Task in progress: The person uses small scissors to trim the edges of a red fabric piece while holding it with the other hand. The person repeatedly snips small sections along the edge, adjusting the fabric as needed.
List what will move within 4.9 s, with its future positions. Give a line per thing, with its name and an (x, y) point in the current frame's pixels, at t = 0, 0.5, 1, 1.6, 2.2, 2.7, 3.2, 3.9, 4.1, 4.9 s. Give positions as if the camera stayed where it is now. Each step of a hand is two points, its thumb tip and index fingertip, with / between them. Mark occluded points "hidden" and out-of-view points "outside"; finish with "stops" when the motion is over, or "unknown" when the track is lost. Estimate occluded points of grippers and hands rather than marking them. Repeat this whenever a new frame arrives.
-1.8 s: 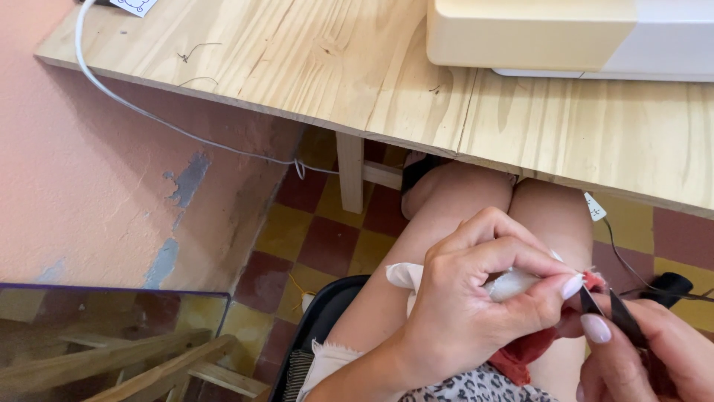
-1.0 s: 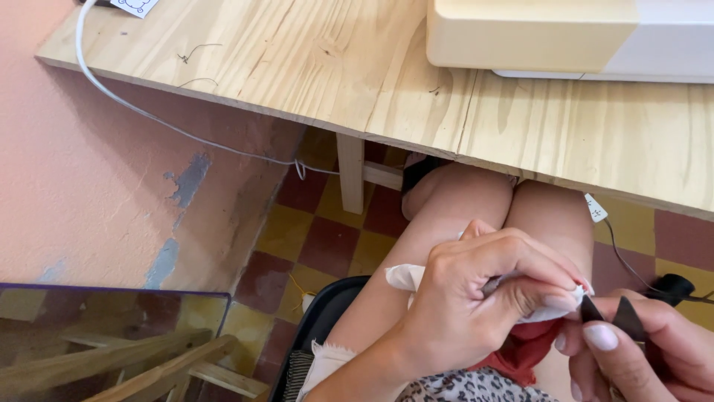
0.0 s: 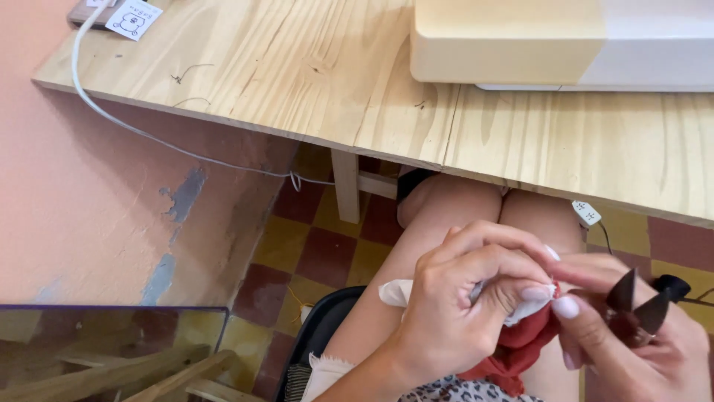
small black thread snips: (636, 324) (646, 315) (589, 339) (601, 337) (595, 331) (618, 311) (641, 326) (615, 335) (581, 333) (578, 325)
red and white fabric piece: (522, 329) (519, 323) (495, 333) (499, 351) (501, 335) (506, 311) (524, 330) (500, 328) (488, 337) (487, 337)
left hand: (544, 278)/(544, 286) (534, 280)/(536, 278) (535, 280)/(549, 284) (534, 281)/(552, 281) (532, 276)/(531, 276) (510, 261)/(513, 260) (544, 308)/(545, 306) (529, 284)/(534, 289) (529, 280)/(533, 287) (511, 256)/(527, 288)
right hand: (568, 303)/(560, 274) (581, 287)/(573, 286) (549, 316)/(530, 337) (564, 305)/(538, 327) (556, 303)/(530, 323) (567, 290)/(559, 308) (649, 297)/(618, 303) (585, 318)/(544, 333) (548, 310)/(513, 339) (546, 310)/(516, 342)

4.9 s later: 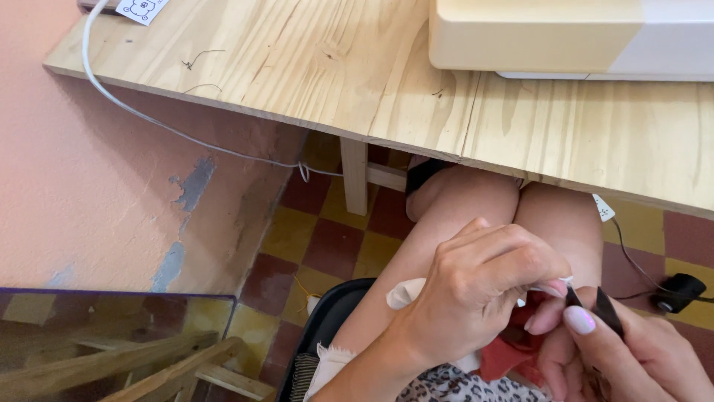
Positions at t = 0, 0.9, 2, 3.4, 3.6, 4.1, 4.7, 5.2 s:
small black thread snips: (605, 326) (676, 329) (592, 330) (551, 321) (547, 320) (616, 290) (678, 323) (598, 346)
red and white fabric piece: (513, 337) (539, 325) (504, 338) (482, 329) (479, 327) (502, 320) (540, 317) (529, 308)
left hand: (541, 254)/(559, 288) (556, 273)/(561, 280) (535, 260)/(542, 280) (528, 253)/(530, 276) (523, 254)/(518, 276) (524, 248)/(534, 260) (547, 257)/(552, 253) (564, 276)/(554, 272)
right hand: (571, 309)/(538, 341) (603, 289)/(588, 293) (560, 313)/(522, 325) (613, 296)/(509, 323) (576, 279)/(515, 329) (584, 279)/(549, 251) (619, 283)/(599, 288) (568, 317)/(534, 400)

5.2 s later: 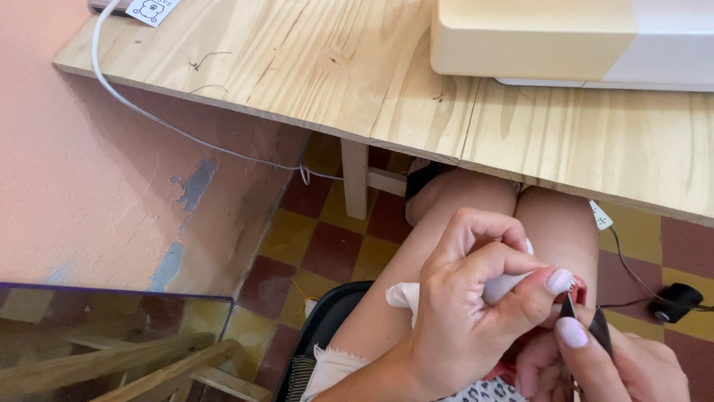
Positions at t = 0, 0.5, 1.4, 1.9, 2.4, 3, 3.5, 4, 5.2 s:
small black thread snips: (591, 346) (600, 342) (662, 316) (599, 335) (607, 341) (611, 341) (617, 327) (645, 307) hidden
red and white fabric piece: (524, 307) (523, 312) (544, 317) (535, 318) (527, 306) (523, 305) (531, 310) (527, 311) (539, 315)
left hand: (558, 276)/(549, 273) (566, 288)/(560, 281) (550, 263)/(556, 261) (554, 261)/(559, 263) (555, 271)/(561, 273) (569, 282)/(569, 278) (568, 294)/(568, 279) (539, 255)/(543, 253) (557, 259)/(554, 263)
right hand: (562, 318)/(528, 400) (564, 309)/(532, 391) (605, 282)/(601, 287) (567, 317)/(567, 323) (576, 313)/(566, 318) (580, 315)/(573, 320) (583, 300)/(573, 314) (594, 277)/(591, 251) (639, 316)/(602, 287)

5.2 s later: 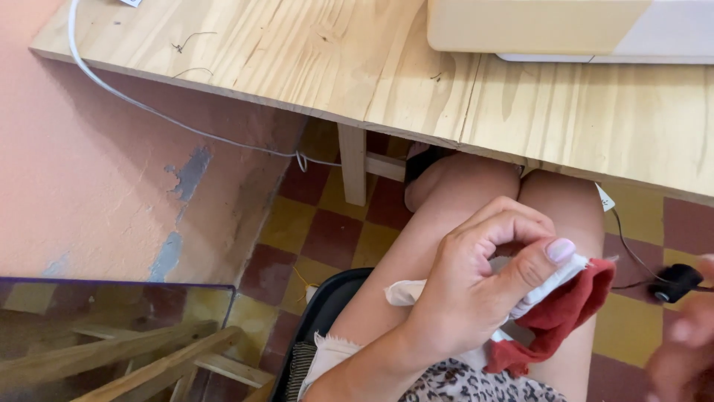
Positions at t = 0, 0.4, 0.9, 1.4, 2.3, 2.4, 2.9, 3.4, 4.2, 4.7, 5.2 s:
small black thread snips: hidden (611, 335) (615, 325) (668, 320) (695, 310) (692, 309) (625, 345) (629, 339) (647, 341) (628, 345) (601, 337)
red and white fabric piece: (541, 307) (536, 308) (535, 308) (536, 322) (541, 315) (541, 313) (540, 317) (537, 318) (546, 327) (541, 326) (539, 318)
left hand: (561, 248)/(557, 251) (560, 250)/(562, 253) (565, 251)/(564, 260) (573, 276)/(577, 273) (575, 284)/(578, 279) (569, 279)/(571, 277) (579, 275)/(571, 274) (575, 276)/(570, 275) (583, 294)/(591, 287) (587, 290)/(597, 301) (559, 265)/(589, 300)
right hand: (644, 303)/(605, 273) (574, 308)/(531, 309) (582, 290)/(532, 321) (644, 291)/(591, 320) (631, 287)/(610, 304) (632, 288)/(624, 292) (597, 333)/(580, 325) (602, 324)/(589, 313) (618, 318)/(607, 316) (675, 333)/(597, 327) (617, 314)/(557, 277)

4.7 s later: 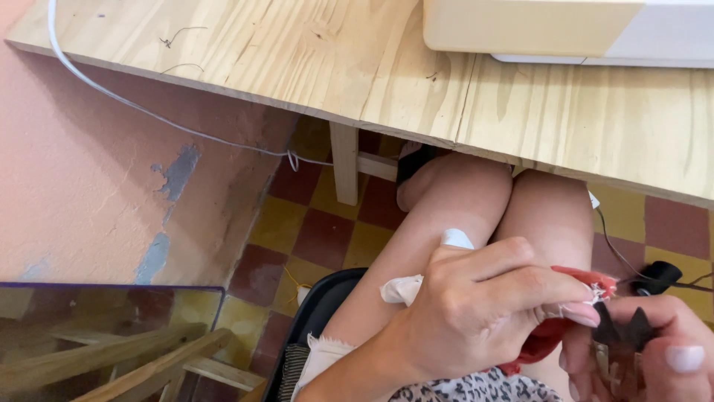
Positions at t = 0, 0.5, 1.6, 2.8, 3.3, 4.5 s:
small black thread snips: (620, 346) (593, 339) (597, 341) (692, 320) (671, 290) (612, 341)
red and white fabric piece: (538, 329) (536, 322) (537, 325) (535, 316) (529, 312) (541, 317)
left hand: (583, 294)/(594, 305) (556, 268)/(586, 304) (561, 273)/(589, 295) (573, 297)/(564, 285) (557, 283)/(562, 275) (563, 287)/(581, 287)
right hand: (666, 334)/(589, 328) (610, 316)/(550, 279) (605, 311)/(552, 264) (628, 294)/(625, 304) (658, 294)/(639, 278) (580, 314)/(561, 365)

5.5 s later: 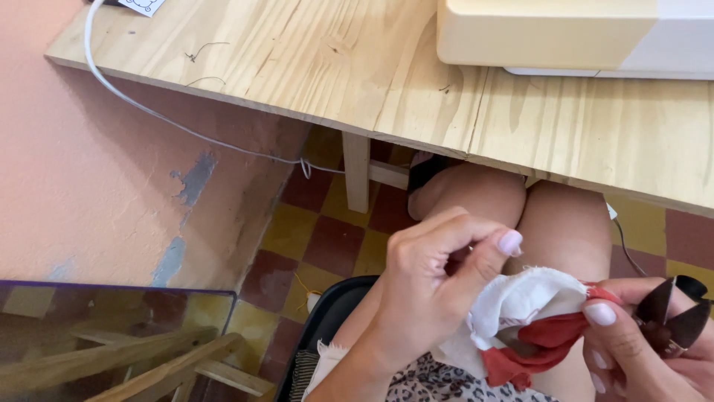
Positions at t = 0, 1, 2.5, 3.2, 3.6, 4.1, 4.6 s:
small black thread snips: (664, 333) (653, 323) hidden outside (700, 355) hidden hidden
red and white fabric piece: (533, 322) (509, 310) (528, 296) (548, 326) (554, 326) (553, 332) (567, 323)
left hand: (507, 239)/(510, 247) (491, 238)/(493, 241) (221, 193)/(226, 212) (595, 336)/(563, 301) (590, 318)/(526, 309) (543, 299)/(529, 319) (593, 307)/(579, 338)
right hand: (595, 298)/(589, 303) (585, 291)/(583, 298) (646, 277)/(656, 330) (646, 318)/(661, 325) outside/(695, 303) outside outside

